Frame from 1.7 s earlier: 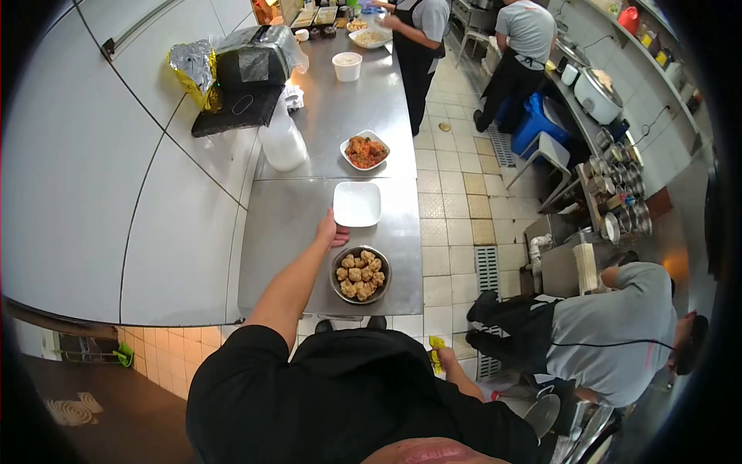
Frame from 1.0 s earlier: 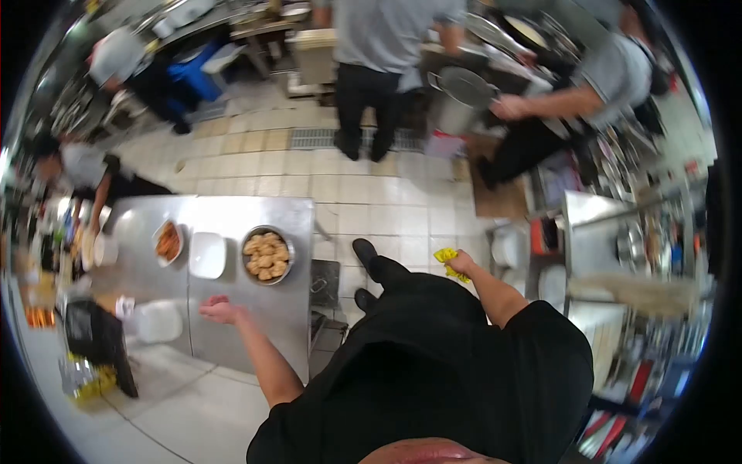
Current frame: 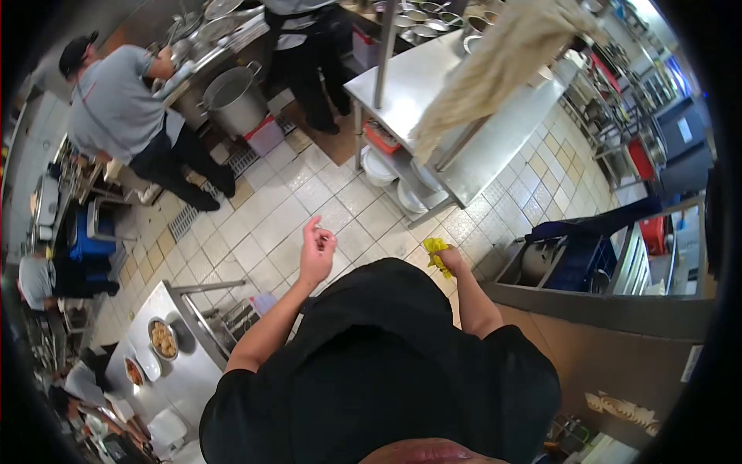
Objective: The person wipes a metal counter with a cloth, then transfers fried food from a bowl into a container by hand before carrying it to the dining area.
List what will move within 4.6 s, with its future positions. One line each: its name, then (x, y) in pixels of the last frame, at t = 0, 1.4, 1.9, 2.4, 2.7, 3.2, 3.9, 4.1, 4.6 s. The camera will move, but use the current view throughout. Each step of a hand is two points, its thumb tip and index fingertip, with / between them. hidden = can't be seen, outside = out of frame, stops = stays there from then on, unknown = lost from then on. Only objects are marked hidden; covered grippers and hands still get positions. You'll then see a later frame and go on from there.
yellow cloth: (437, 254) (475, 97) (586, 156) (594, 144) (592, 112) (562, 63) stops
left hand: (333, 239)/(320, 220) (487, 97)/(485, 90) (590, 144)/(590, 144) (586, 119)/(583, 120) (552, 129)/(546, 130) (558, 129)/(556, 131) (600, 164)/(597, 169) (596, 163)/(590, 168) (575, 143)/(570, 147)
right hand: (436, 253)/(439, 249) (575, 230)/(569, 231) (608, 157)/(605, 151) (598, 138)/(596, 139) (596, 108)/(595, 110) (572, 61)/(572, 66) (580, 103)/(575, 104) (582, 117)/(577, 121) (574, 117)/(570, 118)

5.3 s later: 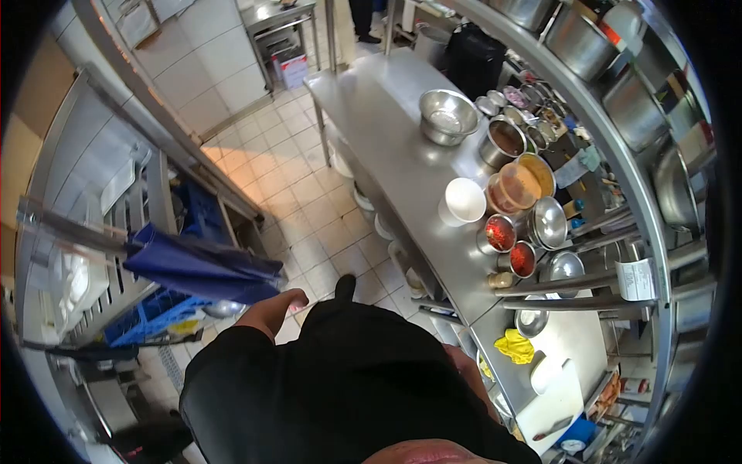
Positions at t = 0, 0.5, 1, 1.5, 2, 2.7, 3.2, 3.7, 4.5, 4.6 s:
left hand: (307, 309)/(305, 308) (309, 336)/(306, 333) (299, 325)/(297, 324) (262, 382)/(262, 381) (285, 361)/(283, 363) (336, 435)/(333, 427) (346, 427)/(339, 421) (336, 408)/(334, 403) (304, 359)/(297, 359) (307, 361)/(299, 360)
right hand: (436, 351)/(427, 348) (424, 372)/(419, 371) (378, 363)/(382, 364) (354, 400)/(358, 401) (348, 411)/(354, 407) outside (425, 447)/(422, 446) (393, 432)/(393, 430) (383, 396)/(386, 398) (382, 391)/(386, 392)

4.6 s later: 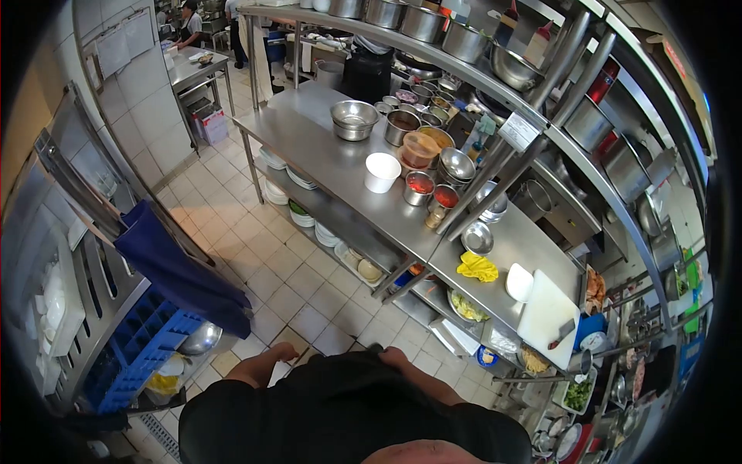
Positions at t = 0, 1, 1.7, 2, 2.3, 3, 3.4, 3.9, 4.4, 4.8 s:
left hand: (298, 356)/(290, 360) (364, 327)/(356, 326) (331, 330)/(339, 326) (275, 358)/(273, 359) (279, 359)/(277, 360) (328, 351)/(327, 349) (323, 350)/(324, 347) (328, 333)/(329, 331) (332, 353)/(333, 350) (348, 331)/(350, 331)
right hand: (380, 354)/(384, 357) (434, 356)/(435, 360) (409, 368)/(412, 372) (391, 384)/(395, 384) (388, 386)/(392, 385) (417, 374)/(417, 377) (430, 395)/(429, 400) (426, 385)/(424, 391) (417, 377)/(416, 381) (414, 375)/(415, 374)

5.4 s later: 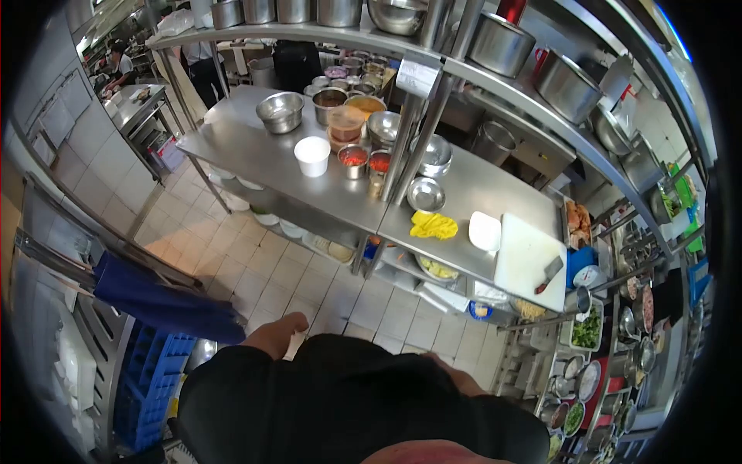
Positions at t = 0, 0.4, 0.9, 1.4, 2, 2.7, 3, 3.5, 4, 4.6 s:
left hand: (302, 330)/(300, 330) (317, 319)/(316, 317) (319, 329)/(316, 327) (312, 331)/(313, 328) (330, 321)/(330, 319) (306, 319)/(302, 318) (299, 279)/(296, 280) (260, 303)/(258, 306) (292, 290)/(295, 287) (319, 304)/(315, 305)
right hand: (413, 358)/(412, 358) (406, 350)/(409, 349) (407, 333)/(410, 340) (416, 347)/(417, 352) (404, 335)/(404, 341) (414, 331)/(411, 325) (383, 322)/(382, 323) (355, 288)/(357, 289) (378, 283)/(381, 285) (410, 292)/(411, 298)

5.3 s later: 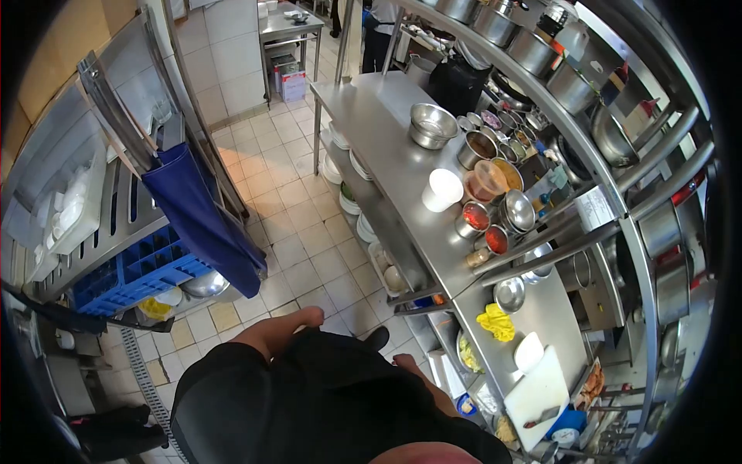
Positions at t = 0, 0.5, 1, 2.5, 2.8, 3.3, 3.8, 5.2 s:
left hand: (321, 325)/(318, 323) (263, 324)/(263, 323) (303, 339)/(302, 338) (306, 345)/(305, 344) (283, 324)/(283, 321) (319, 335)/(318, 330) (311, 332)/(313, 327) (314, 338)/(319, 337)
right hand: (392, 362)/(393, 364) (369, 382)/(368, 383) (371, 384)/(372, 384) (386, 395)/(387, 399) (373, 373)/(372, 372) (421, 366)/(419, 365) (639, 279)/(665, 277) (642, 282)/(654, 274)

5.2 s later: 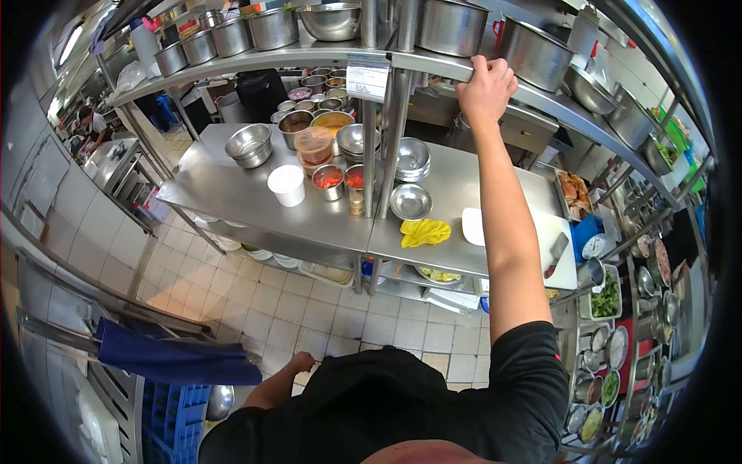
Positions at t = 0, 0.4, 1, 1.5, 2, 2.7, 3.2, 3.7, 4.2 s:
left hand: (309, 370)/(312, 366) (316, 364)/(316, 361) (278, 389)/(280, 384) (290, 389)/(292, 384) stops

